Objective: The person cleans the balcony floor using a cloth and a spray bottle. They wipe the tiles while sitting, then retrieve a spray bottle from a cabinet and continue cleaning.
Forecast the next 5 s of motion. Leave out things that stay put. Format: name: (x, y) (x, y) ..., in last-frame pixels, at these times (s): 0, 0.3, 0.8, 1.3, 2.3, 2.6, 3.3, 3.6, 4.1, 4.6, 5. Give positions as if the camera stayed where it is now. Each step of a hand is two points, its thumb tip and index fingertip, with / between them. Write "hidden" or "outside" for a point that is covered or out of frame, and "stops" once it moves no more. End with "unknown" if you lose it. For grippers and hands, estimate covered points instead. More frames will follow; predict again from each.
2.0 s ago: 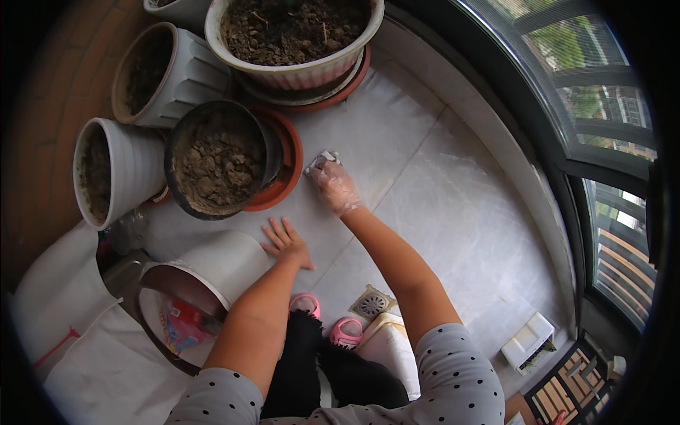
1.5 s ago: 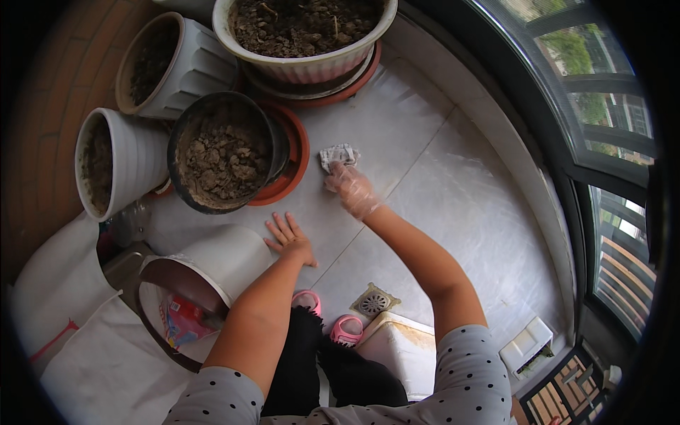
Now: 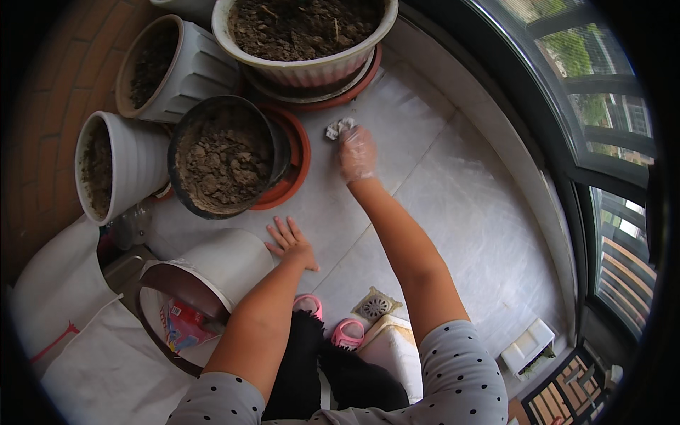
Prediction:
crumpled dirty white cleaning cloth: (341, 130) (343, 120) (345, 117) (331, 147) (329, 156) (354, 130) (412, 142) (369, 209) (368, 213) (384, 191) (390, 168)
right hand: (342, 139)/(346, 134) (346, 133)/(344, 125) (349, 138)/(346, 127) (337, 158)/(332, 148) (331, 170)/(331, 159) (358, 139)/(359, 131) (412, 149)/(414, 144) (373, 215)/(374, 211) (373, 219)/(372, 217) (393, 198)/(385, 187) (396, 181)/(396, 166)

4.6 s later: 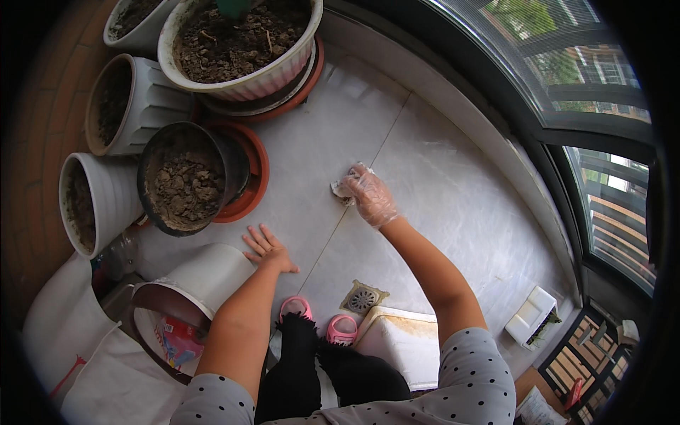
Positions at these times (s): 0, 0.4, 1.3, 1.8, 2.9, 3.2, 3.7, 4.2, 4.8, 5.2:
crumpled dirty white cleaning cloth: (346, 186) (348, 163) (366, 154) (366, 158) (316, 176) (319, 246) (307, 258) (355, 173) (354, 212) (355, 216)
right hand: (356, 191)/(346, 182) (357, 174)/(354, 159) (369, 160)/(367, 157) (366, 169)/(363, 164) (323, 182)/(318, 174) (321, 255)/(314, 246) (311, 265)/(301, 259) (361, 190)/(356, 179) (359, 221)/(357, 212) (359, 220)/(356, 215)

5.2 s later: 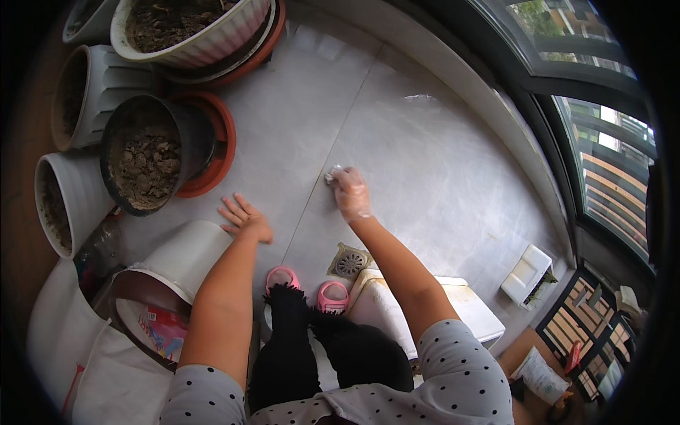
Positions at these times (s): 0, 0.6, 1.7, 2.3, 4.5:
crumpled dirty white cleaning cloth: (334, 175) (334, 170) (331, 121) (411, 108) (399, 184)
right hand: (338, 180)/(335, 174) (341, 175)/(335, 168) (335, 131)/(334, 119) (410, 113)/(412, 105) (414, 191)/(411, 181)

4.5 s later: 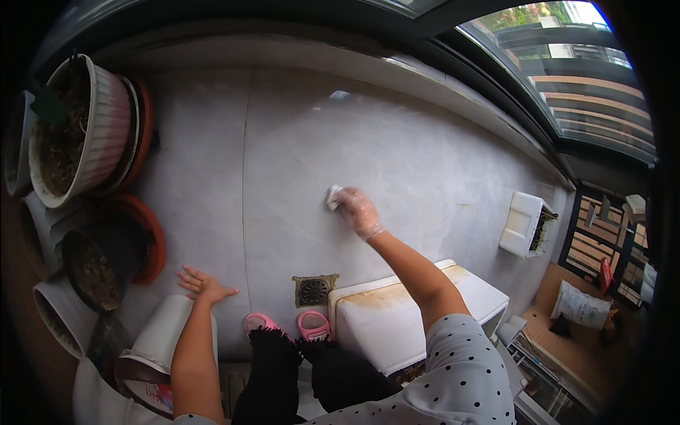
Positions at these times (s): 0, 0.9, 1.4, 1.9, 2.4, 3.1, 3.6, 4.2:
crumpled dirty white cleaning cloth: (335, 198) (362, 158) (368, 139) (376, 116) (332, 229) (323, 233) (359, 182) (365, 177)
right hand: (353, 199)/(346, 190) (370, 160)/(366, 149) (370, 148)/(369, 144) (380, 120)/(380, 115) (337, 233)/(334, 227) (332, 235)/(327, 229) (362, 193)/(360, 185) (369, 184)/(371, 178)

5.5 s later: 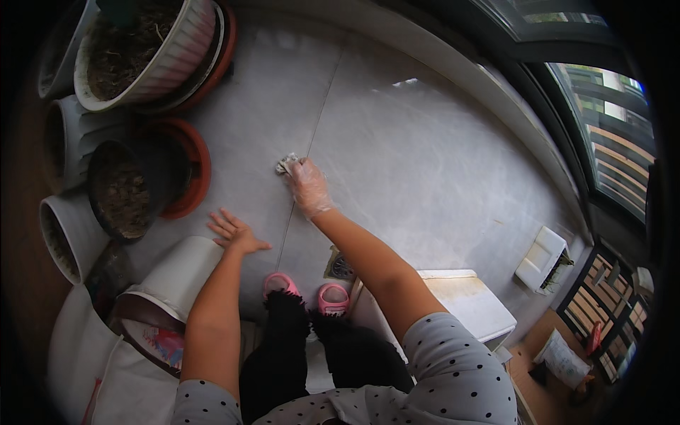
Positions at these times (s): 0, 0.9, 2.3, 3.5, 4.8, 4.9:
crumpled dirty white cleaning cloth: (287, 165) (344, 198) (333, 233) (256, 66) (253, 83) (252, 86)
right hand: (298, 178)/(294, 170) (350, 205)/(342, 195) (334, 236)/(326, 232) (257, 80)/(252, 73) (251, 92)/(252, 84) (255, 85)/(256, 75)

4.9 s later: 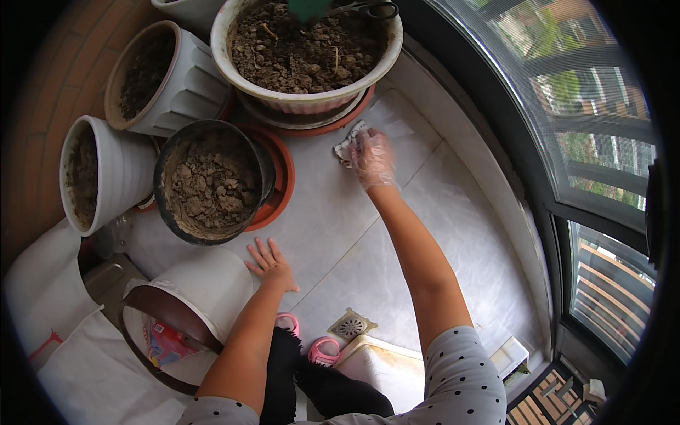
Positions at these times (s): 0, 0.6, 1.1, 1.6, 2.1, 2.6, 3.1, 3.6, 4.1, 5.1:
crumpled dirty white cleaning cloth: (351, 145) (326, 166) (357, 135) (406, 125) (385, 91) (429, 129) (399, 102) (474, 184) (440, 211) (469, 215)
right hand: (354, 146)/(357, 136) (332, 174)/(330, 161) (358, 147)/(358, 129) (403, 116)/(404, 112) (381, 98)/(381, 93) (422, 132)/(425, 129) (395, 107)/(397, 100) (464, 185)/(466, 174) (452, 211)/(449, 202) (482, 218)/(479, 212)

